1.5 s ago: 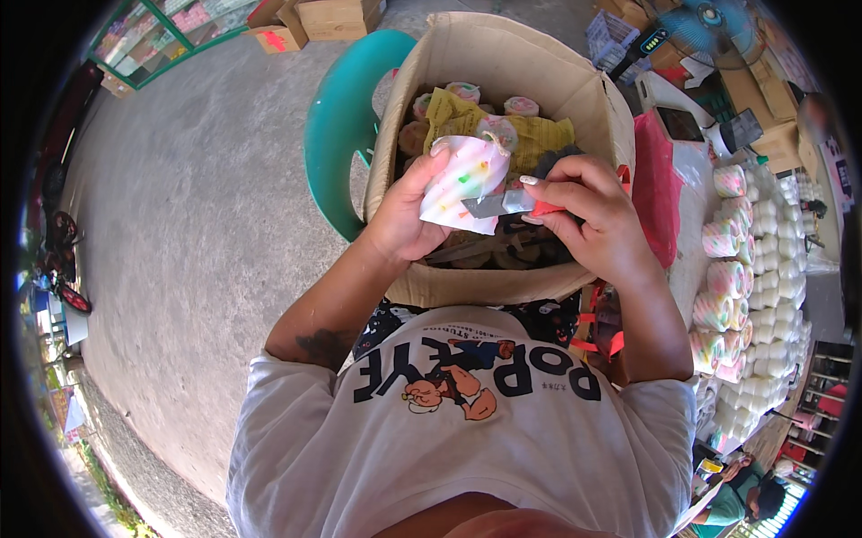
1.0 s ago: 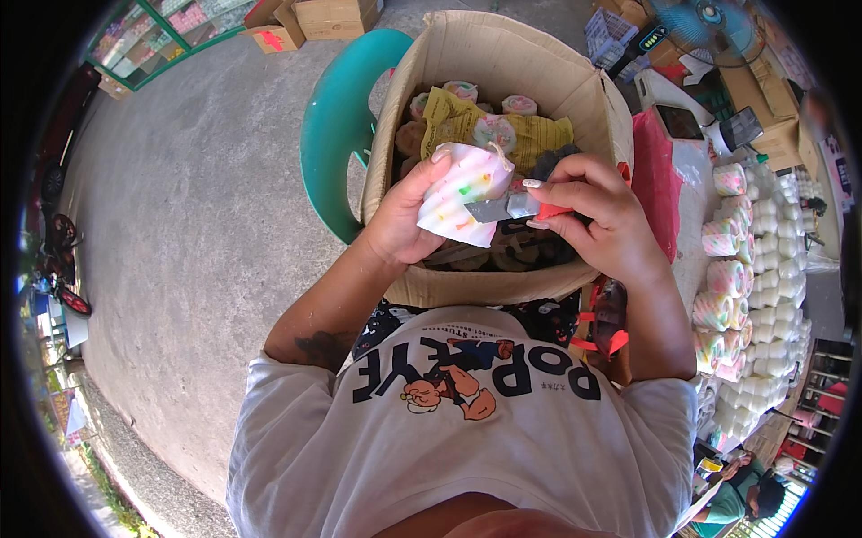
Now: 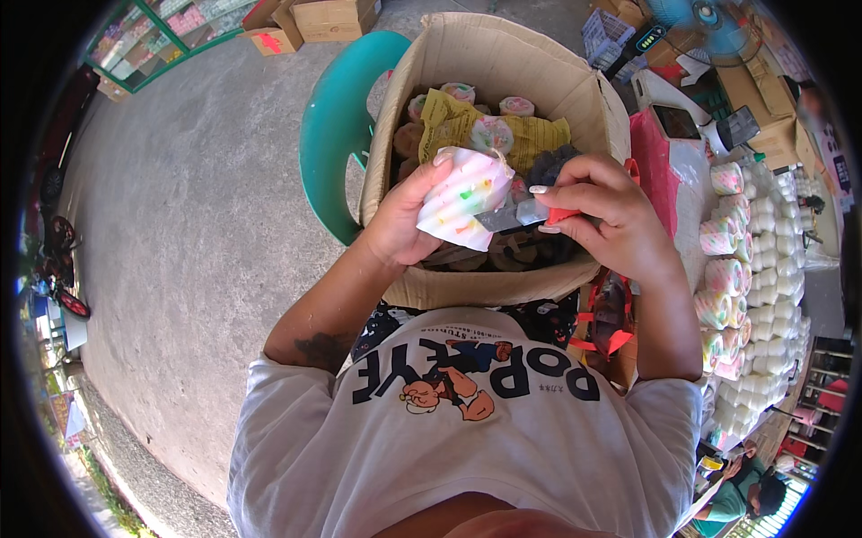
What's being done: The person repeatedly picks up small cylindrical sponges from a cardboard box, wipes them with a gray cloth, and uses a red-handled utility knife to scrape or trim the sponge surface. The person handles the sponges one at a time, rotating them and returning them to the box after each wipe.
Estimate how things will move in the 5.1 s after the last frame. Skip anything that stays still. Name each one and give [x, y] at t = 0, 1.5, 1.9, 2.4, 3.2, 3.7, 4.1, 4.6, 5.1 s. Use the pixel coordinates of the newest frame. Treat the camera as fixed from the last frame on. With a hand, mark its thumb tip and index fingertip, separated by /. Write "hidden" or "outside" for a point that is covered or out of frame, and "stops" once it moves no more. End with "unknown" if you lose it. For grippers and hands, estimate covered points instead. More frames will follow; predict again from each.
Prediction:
pastel swirled cylindrical candle: [465, 198] [468, 212] [469, 215] [468, 204] [477, 212] [478, 214] [478, 215] [477, 215] [475, 206]
red-handled utility knife: [544, 211] [551, 206] [546, 212] [581, 174] [542, 208] [544, 197] [536, 202] [581, 176] [588, 179]
left hand: [441, 153]/[486, 160] [453, 166]/[495, 179] [455, 169]/[496, 181] [444, 158]/[488, 167] [454, 152]/[490, 166] [456, 154]/[494, 173] [459, 155]/[498, 174] [452, 156]/[489, 175] [444, 152]/[489, 168]
right hand: [559, 220]/[547, 196] [569, 213]/[553, 190] [569, 219]/[552, 197] [575, 204]/[576, 167] [553, 226]/[542, 209] [554, 212]/[543, 191] [550, 221]/[536, 196] [582, 195]/[575, 171] [586, 192]/[582, 163]

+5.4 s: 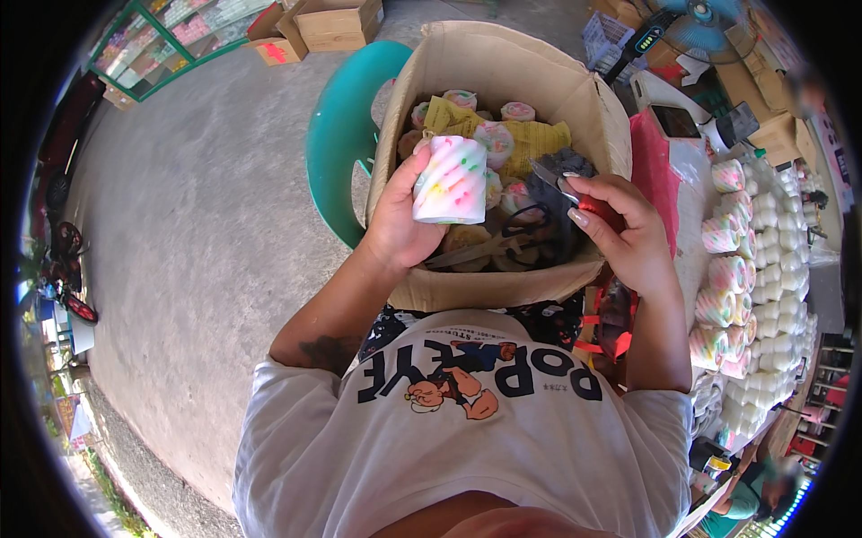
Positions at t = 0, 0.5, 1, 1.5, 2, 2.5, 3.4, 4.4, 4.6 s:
pastel swirled cylindrical candle: [451, 180] [458, 176] [461, 188] [462, 192] [463, 193] [465, 199] [465, 201] [493, 140] [485, 154]
red-handled utility knife: [578, 199] [539, 228] [526, 228] [521, 219] [530, 212] [532, 202] [550, 183] [535, 254] [535, 254]
left hand: [423, 144]/[464, 140] [430, 146]/[470, 143] [429, 155]/[469, 147] [435, 156]/[475, 151] [435, 166]/[477, 159] [440, 168]/[483, 167] [440, 168]/[481, 165] [462, 103]/[504, 108] [452, 109]/[500, 116]
right hand: [578, 215]/[572, 181] [550, 246]/[533, 219] [538, 244]/[518, 221] [541, 229]/[519, 209] [548, 225]/[526, 202] [549, 218]/[535, 200] [571, 197]/[555, 179] [547, 188]/[550, 172] [550, 175]/[552, 160]

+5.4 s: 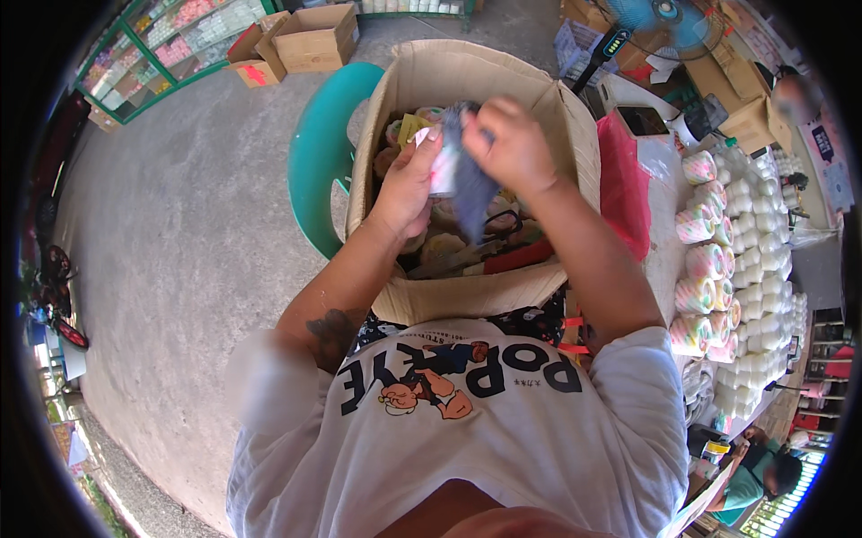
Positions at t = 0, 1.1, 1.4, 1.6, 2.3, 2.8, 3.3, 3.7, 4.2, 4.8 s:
pastel swirled cylindrical candle: [442, 161] [455, 165] [481, 181] [453, 165] [459, 177] [454, 173] [436, 161] [464, 171] [456, 174] [461, 178]
gray cloth: [469, 168] [500, 141] [545, 148] [472, 144] [538, 151] [500, 146] [470, 159] [521, 156] [491, 143] [510, 167]
left hand: [431, 133]/[452, 135] [456, 155]/[463, 140] [493, 218]/[475, 145] [473, 188]/[456, 132] [444, 135]/[474, 152] [416, 129]/[474, 139] [438, 140]/[453, 133] [422, 128]/[455, 129] [422, 131]/[465, 143] [449, 144]/[442, 122]
right hand: [464, 127]/[483, 132] [489, 114]/[505, 122] [547, 94]/[539, 110] [454, 187]/[469, 178] [583, 117]/[561, 101] [498, 115]/[496, 103] [439, 185]/[461, 187] [536, 107]/[521, 123] [468, 143]/[482, 152] [515, 184]/[517, 142]

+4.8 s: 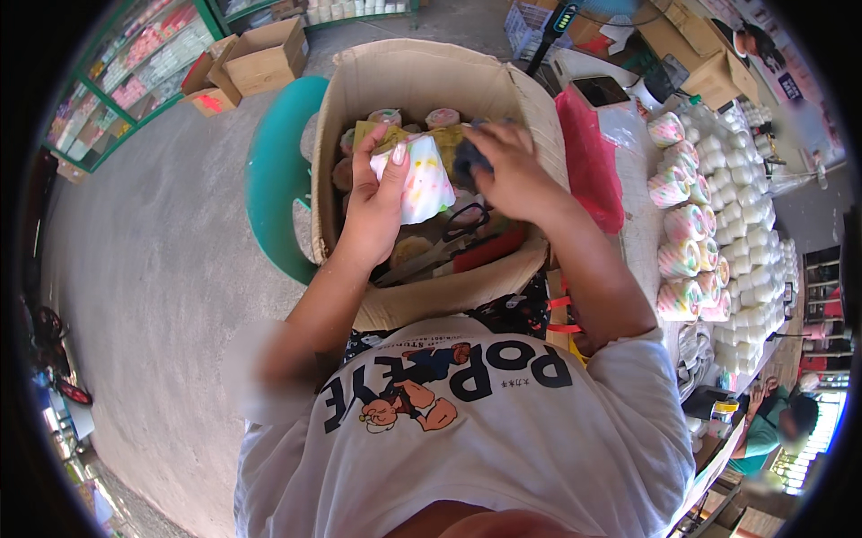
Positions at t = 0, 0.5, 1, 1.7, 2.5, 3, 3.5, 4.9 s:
pastel swirled cylindrical candle: [416, 179] [657, 194] [661, 204] [665, 217] stops
gray cloth: [470, 159] [474, 150] [474, 150] [461, 151] [456, 168] [461, 151] [486, 123] [479, 153]
pastel swirled cylindrical candle: [443, 120] [443, 120] [443, 120] [443, 120] [444, 126] [420, 50] [418, 130] [452, 164]
left hand: [398, 147]/[391, 125] [460, 152]/[458, 130] [433, 170]/[422, 119] [433, 199]/[449, 167] [460, 137]/[446, 128] [410, 28]/[401, 29] [377, 87]/[424, 96] [468, 176]/[449, 122]
right hand: [475, 176]/[472, 132] [633, 193]/[667, 201] [607, 163]/[630, 145] [467, 161]/[470, 127] [474, 187]/[475, 169] [472, 146]/[472, 131] [516, 78]/[516, 67] [491, 112]/[488, 100]

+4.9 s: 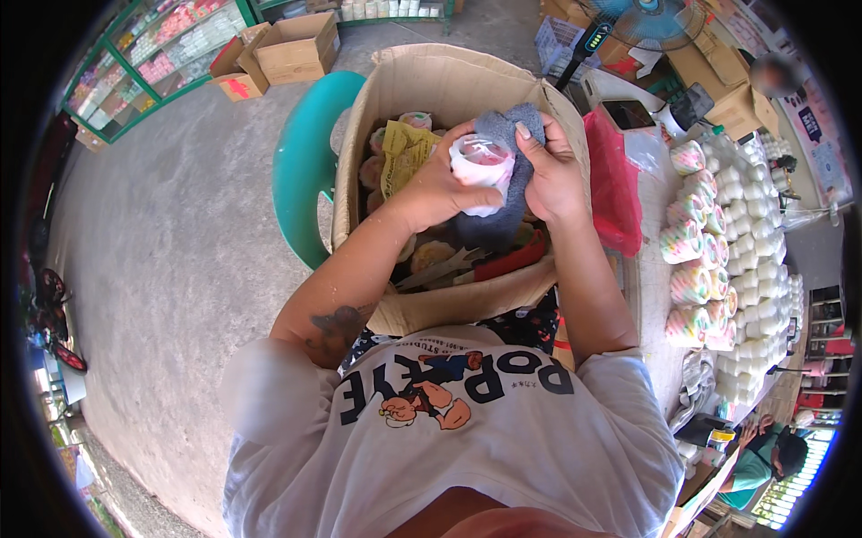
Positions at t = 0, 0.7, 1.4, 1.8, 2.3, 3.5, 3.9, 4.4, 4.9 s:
gray cloth: [509, 164] [479, 168] [483, 172] [494, 172] [505, 180] [471, 152] [477, 172] [513, 139] [482, 159]
pastel swirled cylindrical candle: [481, 172] [463, 140] [463, 144] [457, 137] [459, 129] [434, 146] [435, 150] [445, 138] [447, 141]
left hand: [498, 186]/[481, 131] [462, 151]/[468, 106] [457, 149]/[471, 110] [463, 146]/[457, 101] [457, 142]/[458, 101] [462, 145]/[444, 114] [441, 108]/[454, 121] [432, 103]/[454, 111] [422, 100]/[460, 115]
right hand: [524, 125]/[522, 113] [469, 173]/[474, 140] [480, 136]/[496, 121] [503, 111]/[514, 103] [499, 148]/[498, 116] [491, 161]/[457, 144] [474, 168]/[456, 168] [524, 111]/[514, 89] [489, 152]/[469, 140]

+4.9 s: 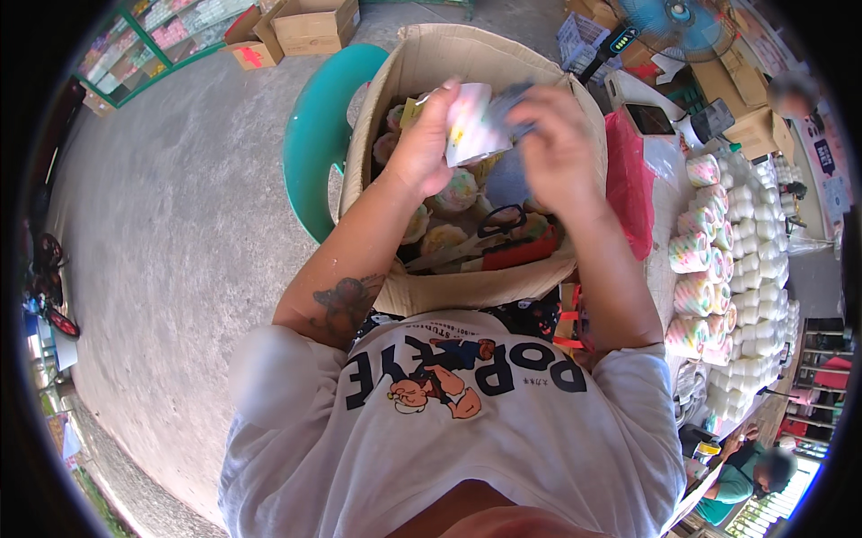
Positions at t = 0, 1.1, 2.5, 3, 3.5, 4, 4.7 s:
gray cloth: [510, 145] [508, 165] [518, 161] [512, 167] [512, 165] [514, 161] [517, 154]
pastel swirled cylindrical candle: [473, 124] [475, 119] [465, 117] [482, 134] [486, 129] [522, 155] [702, 171]
left hand: [453, 79]/[488, 99] [453, 76]/[492, 93] [466, 90]/[460, 85] [506, 144]/[487, 93] [511, 166]/[487, 95] [508, 125]/[513, 124] [450, 218]/[451, 152]
right hand: [517, 139]/[500, 124] [526, 121]/[523, 98] [530, 178]/[518, 159] [523, 177]/[512, 158] [523, 175]/[511, 159] [500, 183]/[535, 115] [681, 166]/[701, 161]

